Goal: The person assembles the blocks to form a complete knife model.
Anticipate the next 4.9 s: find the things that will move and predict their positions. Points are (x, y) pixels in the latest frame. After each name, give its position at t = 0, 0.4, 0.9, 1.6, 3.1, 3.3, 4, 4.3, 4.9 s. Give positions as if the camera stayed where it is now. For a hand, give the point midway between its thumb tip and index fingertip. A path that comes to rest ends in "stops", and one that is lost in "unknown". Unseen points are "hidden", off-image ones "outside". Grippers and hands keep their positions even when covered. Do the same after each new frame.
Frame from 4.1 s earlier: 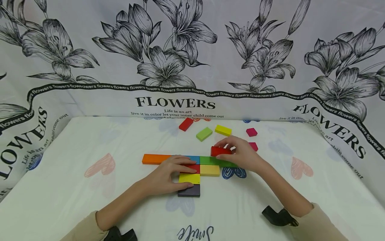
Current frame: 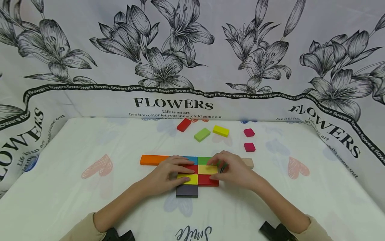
light green rectangular block: (202, 135) (202, 135) (202, 135) (202, 135) (202, 135) (203, 136) (207, 143) (209, 147) (212, 160)
right hand: (205, 172) (208, 164) (205, 147) (197, 132) (197, 135) (197, 136) (201, 144) (204, 149) (207, 162)

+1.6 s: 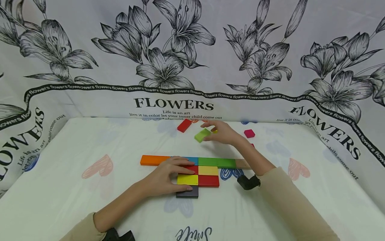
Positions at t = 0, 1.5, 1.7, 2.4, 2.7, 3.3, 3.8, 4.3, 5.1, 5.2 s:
light green rectangular block: (202, 135) (203, 135) (204, 136) (208, 144) (210, 148) (213, 160) (214, 172) (212, 183) (210, 190) (210, 190)
right hand: (197, 133) (197, 135) (198, 136) (202, 144) (205, 150) (207, 162) (208, 175) (205, 185) (202, 194) (202, 194)

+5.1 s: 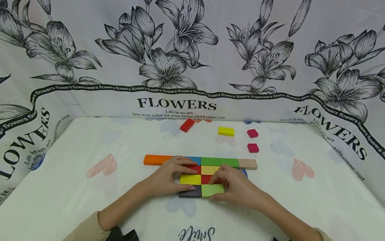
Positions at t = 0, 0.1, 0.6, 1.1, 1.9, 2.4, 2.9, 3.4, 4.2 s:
right hand: (205, 194) (205, 194) (205, 193) (205, 194) (212, 172) (215, 148) (219, 131) (223, 123) (220, 130)

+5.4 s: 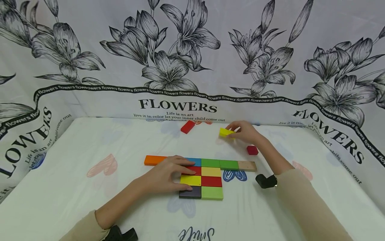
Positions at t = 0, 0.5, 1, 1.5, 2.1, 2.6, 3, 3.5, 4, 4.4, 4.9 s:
yellow rectangular block: (227, 133) (229, 137) (230, 146) (231, 158) (233, 163) (233, 166) (231, 170) (231, 171) stops
right hand: (223, 133) (225, 139) (226, 148) (227, 159) (229, 165) (228, 169) (226, 172) (226, 174) (225, 175) (225, 174) (226, 169)

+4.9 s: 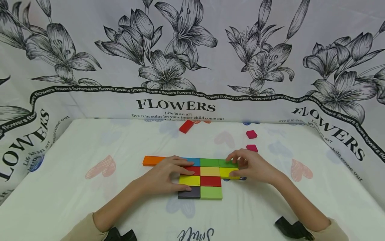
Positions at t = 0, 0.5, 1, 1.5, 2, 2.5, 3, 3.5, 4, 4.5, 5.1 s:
red rectangular block: (186, 127) (186, 127) (186, 127) (186, 127) (186, 127) (187, 126) (189, 129) (194, 131) (199, 134) (204, 138) (208, 145)
right hand: (225, 169) (217, 146) (201, 131) (190, 126) (183, 125) (180, 128) (185, 130) (190, 131) (194, 134) (199, 139) (203, 146)

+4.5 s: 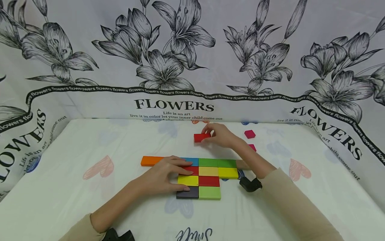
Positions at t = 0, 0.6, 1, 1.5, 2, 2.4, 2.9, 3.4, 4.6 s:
red rectangular block: (202, 138) (206, 145) (209, 150) (217, 157) (225, 164) (230, 172) (232, 177) (232, 181) (231, 182)
right hand: (198, 139) (201, 146) (205, 151) (213, 158) (220, 166) (225, 174) (228, 180) (226, 183) (224, 184)

